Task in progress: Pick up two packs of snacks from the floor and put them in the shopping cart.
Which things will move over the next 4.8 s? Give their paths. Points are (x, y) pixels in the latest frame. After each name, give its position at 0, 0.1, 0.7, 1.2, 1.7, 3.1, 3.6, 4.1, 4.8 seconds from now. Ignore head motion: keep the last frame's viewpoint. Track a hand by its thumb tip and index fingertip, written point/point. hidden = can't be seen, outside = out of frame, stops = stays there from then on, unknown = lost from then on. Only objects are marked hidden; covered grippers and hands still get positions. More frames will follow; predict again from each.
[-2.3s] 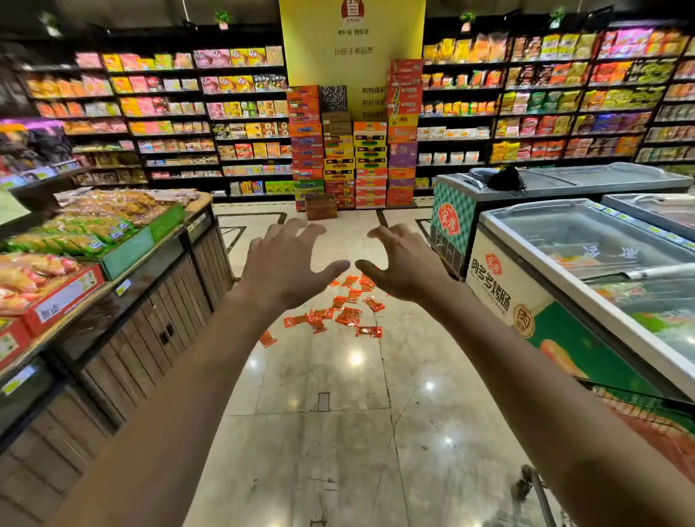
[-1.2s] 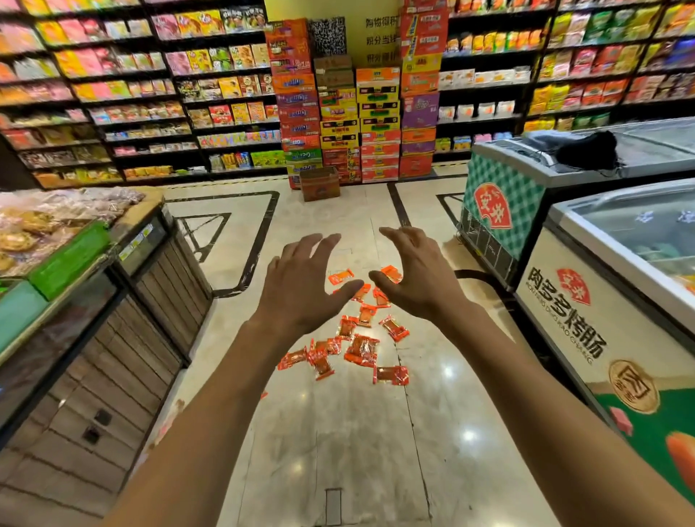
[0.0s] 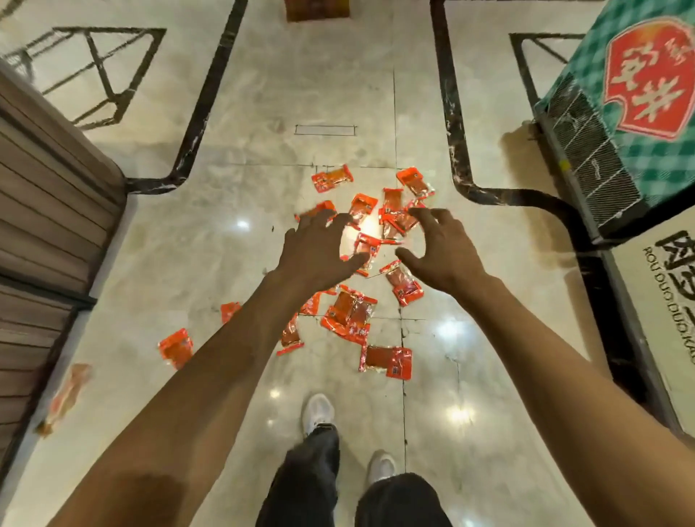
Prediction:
red-orange snack pack: (357, 317) (357, 317) (361, 317) (359, 315) (357, 298) hidden hidden hidden hidden
red-orange snack pack: (386, 361) (386, 361) (384, 360) (390, 355) (395, 313) hidden hidden hidden hidden
left hand: (366, 253)/(348, 214) (366, 273)/(351, 242) (368, 331)/(360, 311) (364, 324)/(356, 302) (357, 300)/(358, 296) unknown
right hand: (394, 248)/(412, 209) (390, 268)/(402, 237) (380, 375)/(379, 349) (386, 366)/(379, 341) (394, 320)/(391, 313) unknown

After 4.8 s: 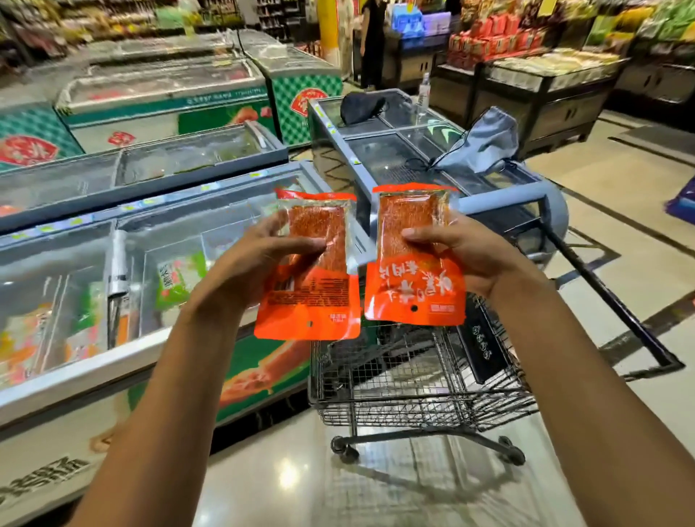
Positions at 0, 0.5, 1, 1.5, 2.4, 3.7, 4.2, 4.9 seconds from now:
red-orange snack pack: (312, 264) (360, 237) (355, 305) (348, 343) (348, 334) hidden hidden hidden
red-orange snack pack: (414, 255) (411, 238) (395, 307) (378, 346) (371, 330) hidden hidden hidden
left hand: (323, 248)/(317, 223) (361, 242)/(356, 231) (358, 310)/(357, 300) (348, 346)/(347, 337) (353, 305)/(337, 309) (191, 94)/(69, 58) unknown
right hand: (402, 241)/(398, 221) (406, 239)/(404, 228) (389, 300)/(389, 297) (373, 339)/(376, 336) (368, 309)/(378, 306) (203, 118)/(203, 71) unknown

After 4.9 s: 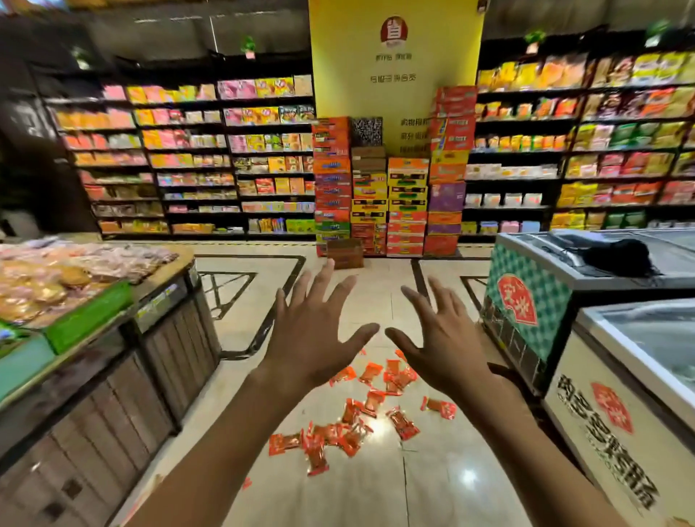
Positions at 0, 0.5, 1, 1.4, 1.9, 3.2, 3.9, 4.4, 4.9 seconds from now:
red-orange snack pack: (315, 455) (315, 455) (315, 455) (315, 455) (316, 447) (321, 298) (311, 188) (356, 207) (558, 354)
red-orange snack pack: (354, 437) (354, 437) (354, 437) (354, 437) (353, 434) (346, 307) (350, 199) (407, 238) (671, 481)
left hand: (375, 320)/(352, 269) (322, 296)/(310, 273) (336, 294)/(327, 284) (328, 371)/(321, 365) (331, 444)/(321, 434) (326, 297)/(323, 290) (318, 193)/(322, 184) (369, 214)/(384, 202) (584, 362)/(621, 360)
right hand: (388, 324)/(406, 281) (335, 300)/(346, 278) (346, 300)/(351, 288) (343, 368)/(344, 359) (354, 440)/(346, 429) (340, 303)/(341, 300) (343, 200)/(344, 193) (400, 230)/(408, 225) (672, 461)/(692, 447)

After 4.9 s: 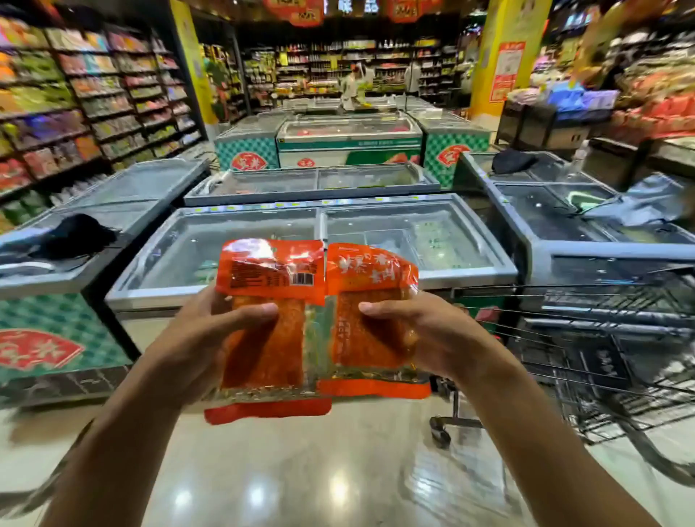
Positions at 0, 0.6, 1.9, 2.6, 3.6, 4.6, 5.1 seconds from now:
red-orange snack pack: (269, 329) (513, 252) (549, 302) (523, 357) (571, 272) hidden hidden
red-orange snack pack: (372, 321) (574, 267) (583, 317) (550, 370) (586, 282) hidden hidden
left hand: (269, 315)/(278, 289) (518, 251)/(519, 241) (557, 295)/(552, 293) (527, 353)/(525, 345) (561, 237)/(538, 238) (456, 244)/(367, 245) outside
right hand: (359, 311)/(347, 296) (565, 263)/(553, 256) (579, 310)/(574, 310) (546, 359)/(543, 361) (566, 243)/(569, 246) (417, 247)/(377, 204) outside

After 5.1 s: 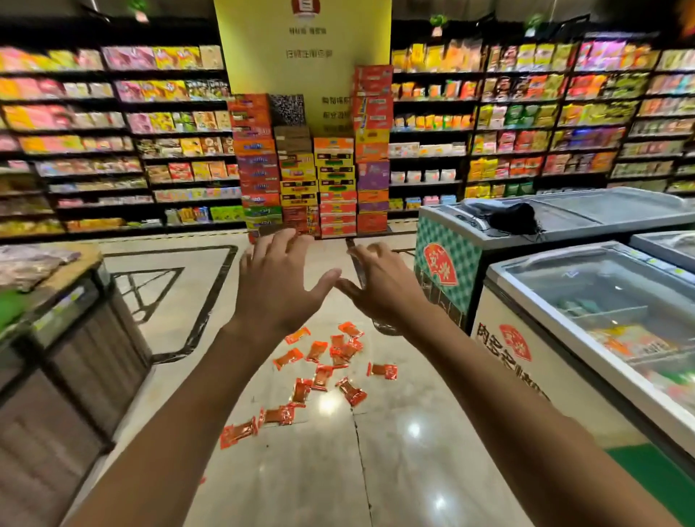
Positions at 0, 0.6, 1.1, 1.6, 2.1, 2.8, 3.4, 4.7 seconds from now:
red-orange snack pack: (301, 392) (301, 392) (301, 392) (301, 392) (301, 392) (296, 390) (296, 391) (293, 278)
red-orange snack pack: (323, 377) (323, 377) (323, 377) (323, 377) (323, 377) (315, 378) (315, 380) (317, 284)
left hand: (336, 267)/(308, 238) (269, 239)/(249, 219) (268, 229)/(253, 218) (286, 259)/(274, 252) (300, 336)/(291, 330) (305, 393)/(299, 384) (295, 393)/(296, 382) (295, 277)/(294, 274)
right hand: (333, 277)/(351, 248) (293, 234)/(303, 217) (293, 232)/(302, 219) (303, 260)/(309, 251) (312, 335)/(315, 326) (321, 384)/(311, 372) (316, 386)/(308, 376) (312, 278)/(312, 278)

